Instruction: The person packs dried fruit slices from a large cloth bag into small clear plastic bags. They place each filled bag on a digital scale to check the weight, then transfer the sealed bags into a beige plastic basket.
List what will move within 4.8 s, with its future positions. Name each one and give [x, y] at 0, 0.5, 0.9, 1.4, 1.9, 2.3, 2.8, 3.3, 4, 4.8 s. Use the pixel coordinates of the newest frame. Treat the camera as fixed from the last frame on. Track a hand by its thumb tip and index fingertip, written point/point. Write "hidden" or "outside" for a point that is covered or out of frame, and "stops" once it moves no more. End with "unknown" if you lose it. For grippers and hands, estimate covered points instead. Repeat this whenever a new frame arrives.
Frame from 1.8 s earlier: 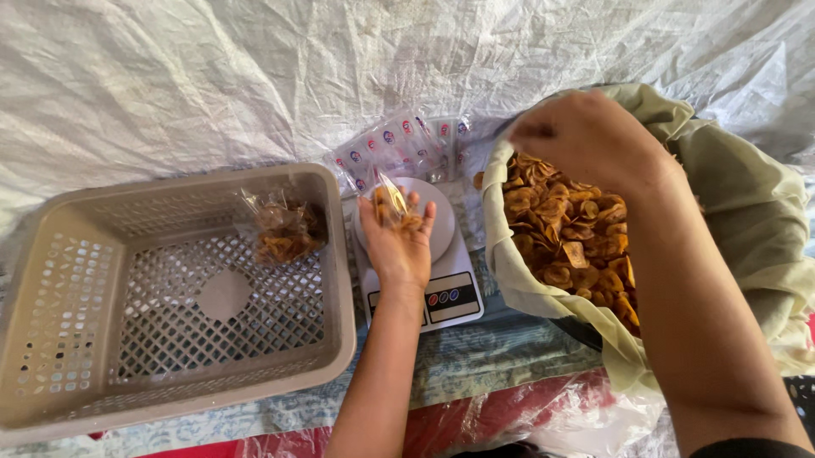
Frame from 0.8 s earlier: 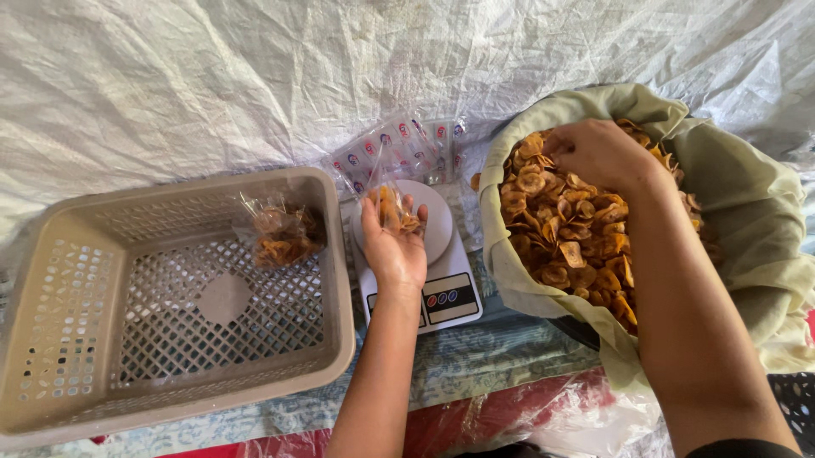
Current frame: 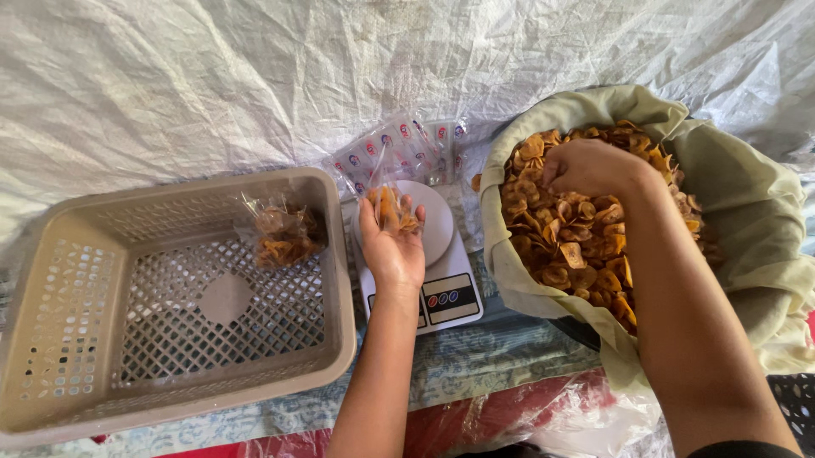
clear plastic bag of dried fruit slices: [392, 209] [391, 208] [390, 207] [390, 208] [390, 207] [396, 207] [399, 215] [402, 213] [393, 198] [394, 192]
handful of dried fruit slices: hidden hidden hidden hidden hidden [520, 158] [443, 208] [395, 198] hidden hidden
left hand: [361, 204]/[377, 191] [359, 204]/[376, 190] [358, 203]/[376, 190] [357, 203]/[375, 191] [358, 203]/[375, 190] [368, 204]/[380, 187] [362, 200]/[377, 193] [362, 204]/[383, 190] [352, 202]/[376, 178] [375, 185]/[376, 184]
right hand: [553, 188]/[549, 182] [548, 194]/[542, 182] [550, 173]/[555, 170] [558, 174]/[552, 171] [580, 181]/[573, 174] [528, 152]/[527, 114] [441, 202]/[433, 150] [409, 193]/[402, 144] [408, 175]/[406, 167] [427, 188]/[422, 176]

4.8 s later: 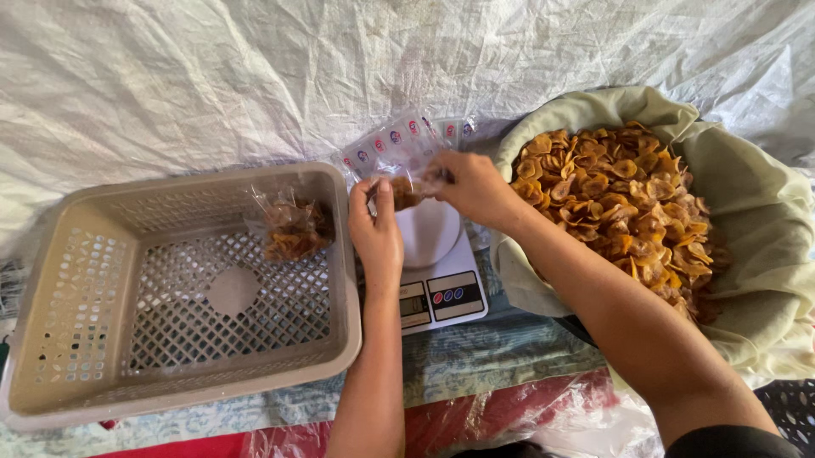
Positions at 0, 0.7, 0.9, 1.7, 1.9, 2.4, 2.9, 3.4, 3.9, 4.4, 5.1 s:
clear plastic bag of dried fruit slices: [402, 191] [412, 219] [414, 221] [419, 221] [419, 221] [419, 221] [419, 221] [419, 221] [419, 221] [419, 221] [415, 214]
dried fruit slice: hidden hidden hidden hidden [563, 164] [472, 228] hidden hidden hidden hidden hidden
dried fruit slice: hidden hidden hidden hidden hidden hidden hidden hidden [550, 187] [490, 215] hidden
left hand: [384, 184]/[386, 182] [368, 186]/[373, 174] [368, 189]/[370, 173] [366, 196]/[365, 179] [364, 193]/[365, 178] [378, 187]/[381, 177] [387, 188]/[392, 179] [384, 188]/[388, 179] [384, 189]/[387, 179] [398, 190]/[401, 179] [378, 190]/[392, 182]
right hand: [436, 188]/[431, 176] [457, 229]/[451, 206] [437, 242]/[451, 222] [569, 179]/[555, 156] [569, 167]/[570, 160] [478, 210]/[477, 208] [565, 176]/[564, 171] [576, 203]/[567, 187] [559, 181]/[554, 184] [506, 214]/[496, 208] [420, 255]/[412, 236]

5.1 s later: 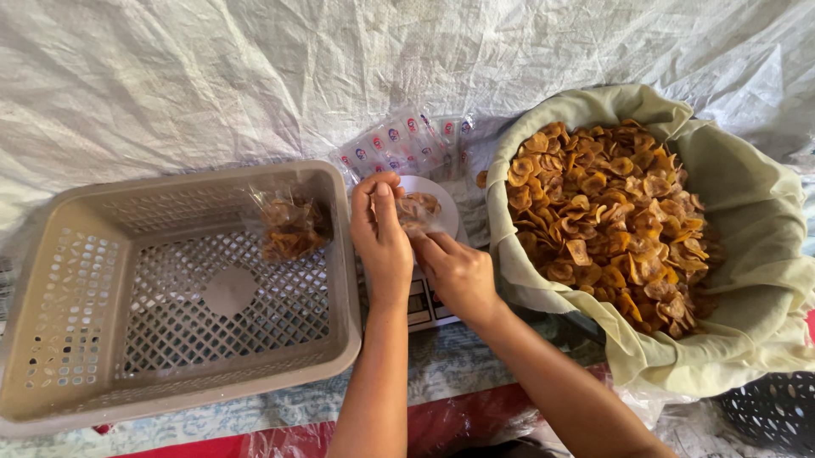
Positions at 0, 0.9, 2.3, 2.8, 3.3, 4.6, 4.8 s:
clear plastic bag of dried fruit slices: [418, 212] [411, 211] [409, 217] [435, 198] [423, 181] [429, 185] [439, 181]
left hand: [381, 189]/[394, 181] [379, 188]/[394, 181] [356, 199]/[356, 182] [360, 190]/[380, 171] [436, 197]/[417, 164] [392, 187]/[390, 169] [434, 193]/[421, 170]
right hand: [422, 254]/[414, 235] [432, 245]/[420, 230] [441, 244]/[435, 235] [443, 155]/[434, 147] [479, 172]/[472, 147] [465, 164]/[457, 167] [471, 161]/[470, 156]

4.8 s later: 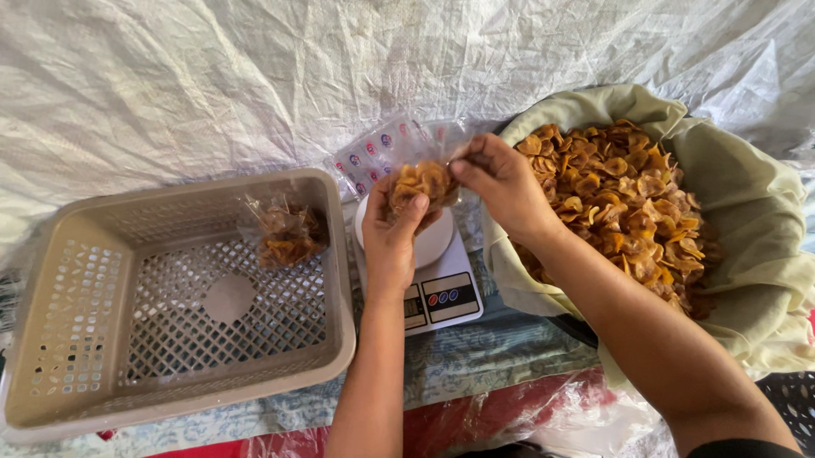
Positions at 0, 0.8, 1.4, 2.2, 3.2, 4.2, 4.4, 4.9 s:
clear plastic bag of dried fruit slices: [423, 186] [439, 181] [414, 179] [272, 261] [290, 265] stops
small clear plastic bag: hidden hidden hidden hidden [400, 146] [425, 180] [416, 184] [450, 189]
left hand: [418, 198]/[407, 176] [402, 205]/[399, 166] [375, 199]/[393, 180] [384, 197]/[417, 194] [348, 203]/[369, 188] [406, 202]/[397, 165] [355, 197]/[382, 170] [409, 197]/[415, 191]
right hand: [455, 166]/[454, 160] [470, 143]/[457, 150] [424, 141]/[417, 129] [283, 237]/[277, 229] [403, 154]/[427, 133] [467, 153]/[460, 151] [466, 184]/[462, 178] [471, 175]/[472, 154]

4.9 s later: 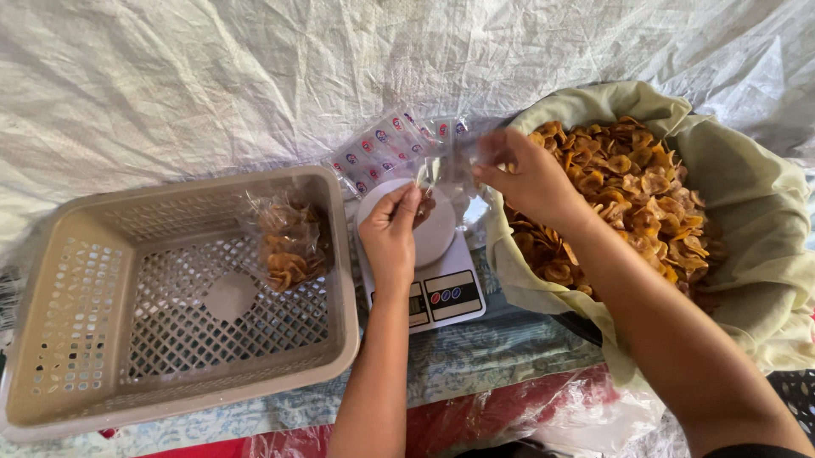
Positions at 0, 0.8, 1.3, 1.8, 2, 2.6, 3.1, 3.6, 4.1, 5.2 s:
small clear plastic bag: [453, 184] [443, 213] [440, 210] [443, 214] [432, 182] [427, 186] [426, 176] [433, 200] [442, 197] [445, 191]
left hand: [412, 192]/[417, 187] [424, 195]/[423, 218] [423, 192]/[427, 213] [424, 193]/[424, 192] [417, 192]/[399, 193] [424, 195]/[407, 179] [418, 192]/[408, 184] [441, 216]/[419, 168] [439, 200]/[433, 191] [418, 194]/[414, 193]
right hand: [474, 170]/[475, 148] [440, 209]/[441, 174] [446, 185]/[447, 184] [455, 175]/[457, 171] [449, 187]/[458, 171] [440, 207]/[437, 175] [447, 186]/[451, 162] [444, 208]/[452, 197] [465, 197]/[464, 185] [599, 174]/[605, 152]

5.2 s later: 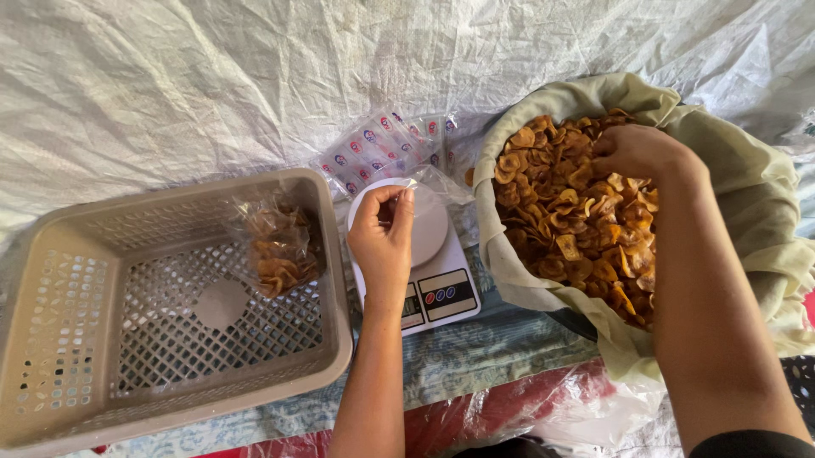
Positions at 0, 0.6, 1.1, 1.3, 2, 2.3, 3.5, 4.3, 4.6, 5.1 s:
small clear plastic bag: [436, 190] [439, 189] [437, 189] [437, 189] [437, 190] [436, 191] [423, 212] [428, 218] stops
right hand: [590, 167]/[595, 145] [576, 161]/[579, 140] [564, 151]/[553, 152] [563, 150]/[555, 147] [550, 190]/[528, 170] [559, 186]/[555, 179] [428, 209]/[432, 192] [543, 173]/[543, 159] [550, 157]/[547, 148] [553, 172]/[557, 162]

